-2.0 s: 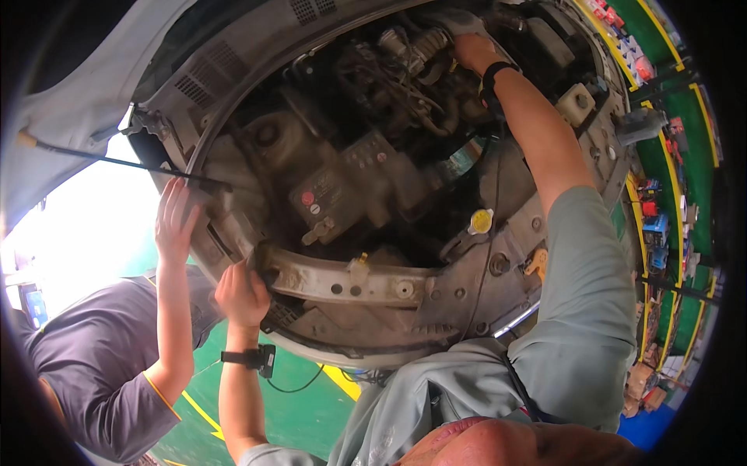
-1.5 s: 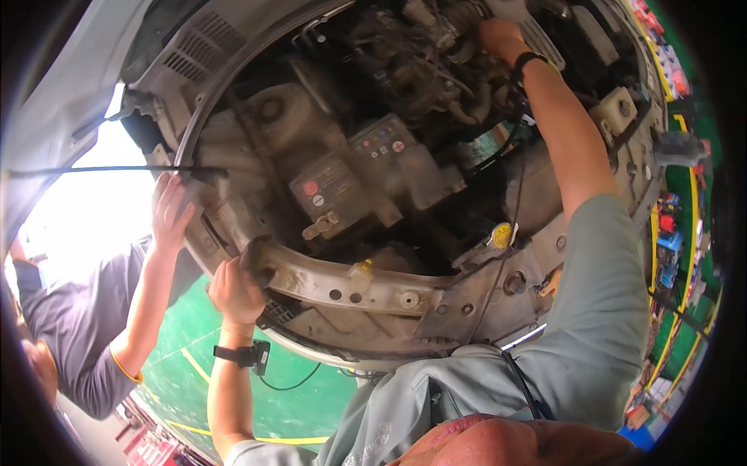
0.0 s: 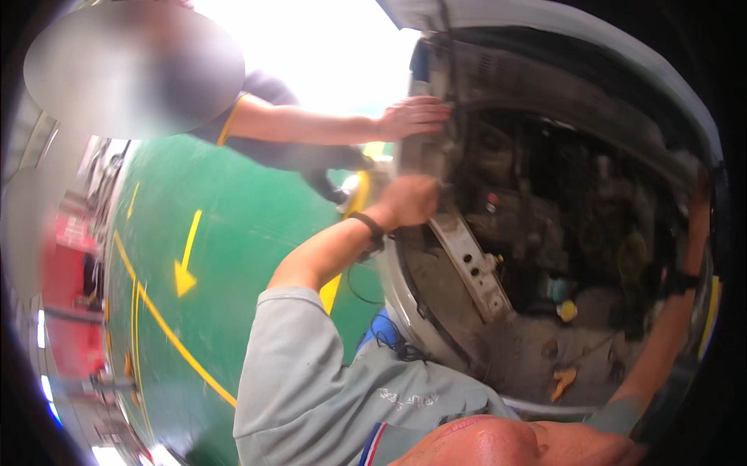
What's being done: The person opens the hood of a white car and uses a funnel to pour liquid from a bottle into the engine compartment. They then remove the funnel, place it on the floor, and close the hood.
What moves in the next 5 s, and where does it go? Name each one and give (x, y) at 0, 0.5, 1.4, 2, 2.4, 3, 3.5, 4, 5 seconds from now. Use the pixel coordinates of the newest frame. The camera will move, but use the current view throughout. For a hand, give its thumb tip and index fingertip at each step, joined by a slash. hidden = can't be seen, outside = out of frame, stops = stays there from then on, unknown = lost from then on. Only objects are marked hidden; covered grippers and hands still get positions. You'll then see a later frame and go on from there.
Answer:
oil dipstick with yellow handle: hidden (706, 281) (563, 397) (546, 360) (527, 374) (530, 364) (514, 399) (556, 383) (487, 327)
olive and grey rag: (432, 193) (432, 192) (527, 312) (538, 386) (519, 405) (521, 398) (529, 286) (505, 287) (484, 350)
left hand: (432, 198)/(426, 192) (434, 189)/(427, 186) (524, 261)/(548, 278) (518, 401)/(544, 387) (502, 414)/(530, 406) (521, 399)/(534, 394) (539, 267)/(545, 267) (496, 284)/(499, 280) (479, 364)/(489, 354)

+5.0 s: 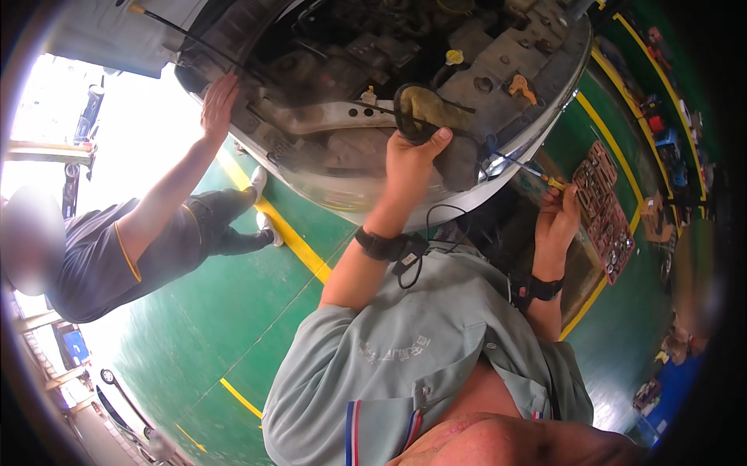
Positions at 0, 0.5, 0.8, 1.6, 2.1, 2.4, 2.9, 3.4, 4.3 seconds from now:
oil dipstick with yellow handle: (420, 120) (461, 123) (493, 140) (524, 123) (419, 114) (379, 107) (440, 126) (588, 169) hidden
olive and grey rag: (434, 122) (436, 115) (422, 105) (347, 96) (393, 116) (393, 115) (369, 109) (300, 107) (306, 125)
left hand: (446, 131)/(442, 120) (438, 110)/(438, 102) (430, 103)/(429, 96) (342, 100)/(350, 93) (380, 118)/(391, 107) (391, 117)/(396, 102) (355, 103)/(370, 98) (289, 109)/(297, 102) (310, 121)/(289, 116)
right hand: (575, 186)/(567, 184) (604, 204)/(598, 201) (615, 211)/(612, 208) (606, 212)/(605, 208) (557, 169)/(551, 166) (554, 167)/(546, 166) (592, 178)/(584, 175) (632, 222)/(627, 220) unknown

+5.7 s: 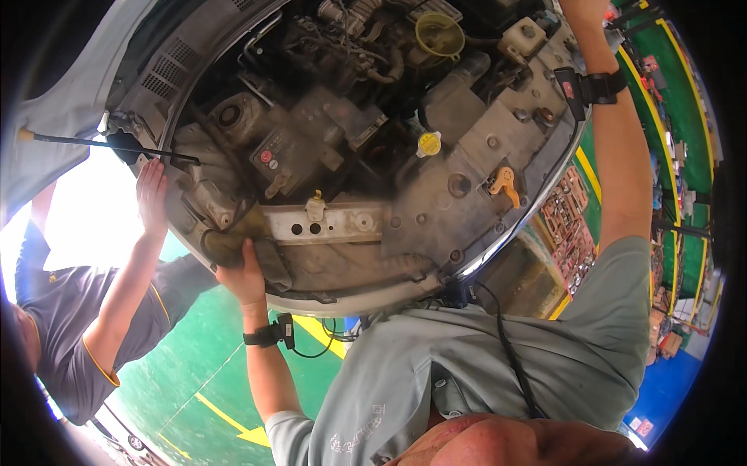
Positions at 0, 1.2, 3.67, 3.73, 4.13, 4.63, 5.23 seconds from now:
oil dipstick with yellow handle: hidden hidden outside outside (559, 4) (527, 200) (408, 297)
olive and grey rag: (243, 245) (240, 251) (245, 239) (247, 236) (243, 222) (390, 210) (293, 363)
left hand: (246, 240)/(236, 236) (244, 242)/(236, 241) (250, 234)/(238, 233) (251, 232)/(237, 230) (246, 222)/(228, 215) (375, 219)/(379, 188) (312, 387)/(308, 355)

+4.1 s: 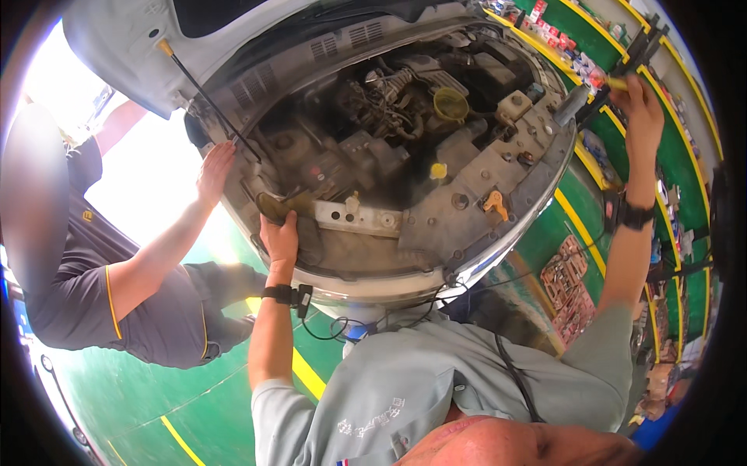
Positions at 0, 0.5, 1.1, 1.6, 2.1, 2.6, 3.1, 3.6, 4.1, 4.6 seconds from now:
oil dipstick with yellow handle: (514, 64) (504, 188) (419, 275) (357, 309) (342, 299) (345, 257) (425, 172) (476, 115) (510, 77) (506, 82)
olive and grey rag: (287, 212) (411, 187) (320, 288) (256, 352) (242, 359) (261, 334) (299, 246) (310, 208) (301, 230) (303, 234)
left hand: (291, 211)/(277, 204) (402, 186)/(404, 176) (335, 308)/(337, 281) (269, 362)/(263, 344) (251, 363)/(249, 347) (290, 344)/(277, 318) (327, 248)/(303, 231) (322, 209)/(302, 204) (312, 226)/(290, 215) (310, 229)/(299, 222)
right hand: (631, 78)/(623, 74) (639, 277)/(635, 268) (622, 256)/(615, 251) (519, 143)/(513, 147) (482, 123)/(477, 123) (502, 159)/(497, 150) (574, 158)/(566, 159) (597, 145)/(597, 140) (592, 94)/(588, 94) (569, 75)/(569, 75)

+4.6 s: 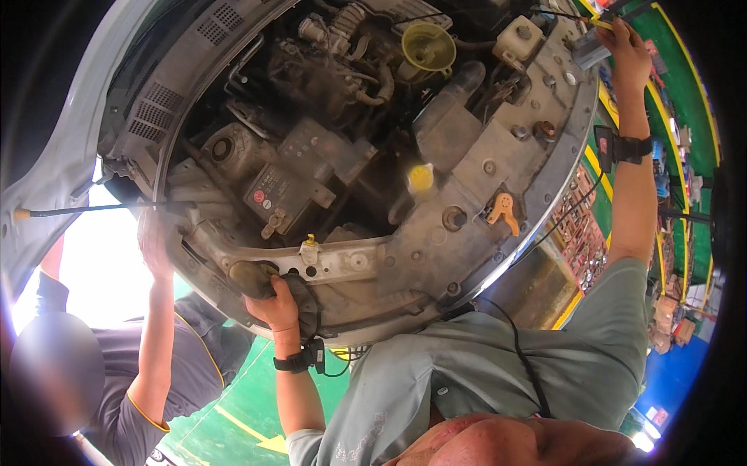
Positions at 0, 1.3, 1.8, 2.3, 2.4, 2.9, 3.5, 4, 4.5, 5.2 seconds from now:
oil dipstick with yellow handle: (514, 10) (430, 21) (402, 13) (376, 8) (376, 4) (378, 30) (370, 22) (373, 27) stops
yellow plastic funnel: (428, 48) (428, 48) (428, 48) (428, 48) (428, 48) (428, 48) (428, 48) (428, 48) (428, 48) (413, 59)
left hand: (273, 275)/(259, 270) (274, 275)/(264, 270) (275, 275)/(261, 269) (276, 275)/(260, 266) (276, 275)/(260, 265) (277, 281)/(266, 273) (270, 281)/(259, 273) (274, 281)/(260, 272) (277, 281)/(265, 272) (274, 288)/(271, 282)
right hand: (615, 22)/(611, 17) outside outside outside outside (384, 23)/(376, 5) (378, 46)/(378, 38) (388, 42)/(379, 26) (395, 25)/(403, 23) (395, 38)/(401, 25)

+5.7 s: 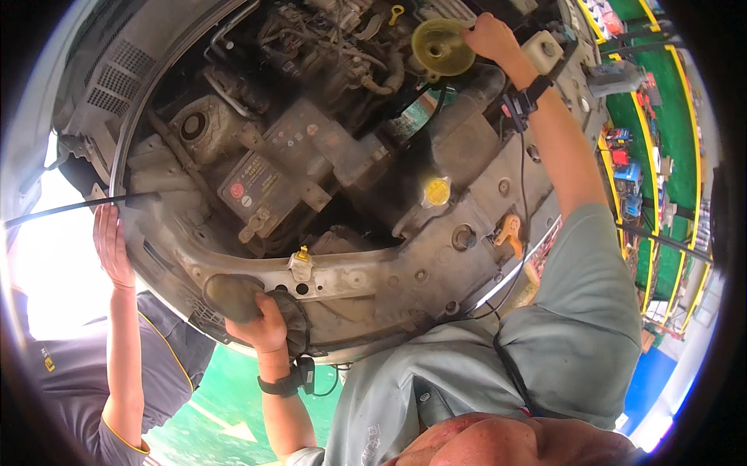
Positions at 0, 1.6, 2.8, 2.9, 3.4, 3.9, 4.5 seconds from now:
olive and grey rag: (245, 299) (234, 282) (229, 286) (227, 291) (231, 293) (234, 283) (233, 280)
yellow plastic funnel: (444, 48) (619, 12) hidden hidden hidden hidden (668, 81)
dark brown oil filler cap: (558, 155) (558, 155) (558, 155) (558, 155) (558, 155) (554, 155) (474, 21)
left hand: (256, 295)/(250, 286) (238, 276)/(208, 266) (235, 280)/(208, 269) (234, 281)/(209, 271) (235, 281)/(210, 269) (240, 274)/(210, 264) (246, 279)/(215, 266)
right hand: (463, 26)/(477, 26) (594, 18)/(588, 23) (662, 92)/(653, 95) (663, 93)/(653, 95) (625, 92)/(617, 94) (555, 175)/(541, 139) (462, 24)/(480, 4)

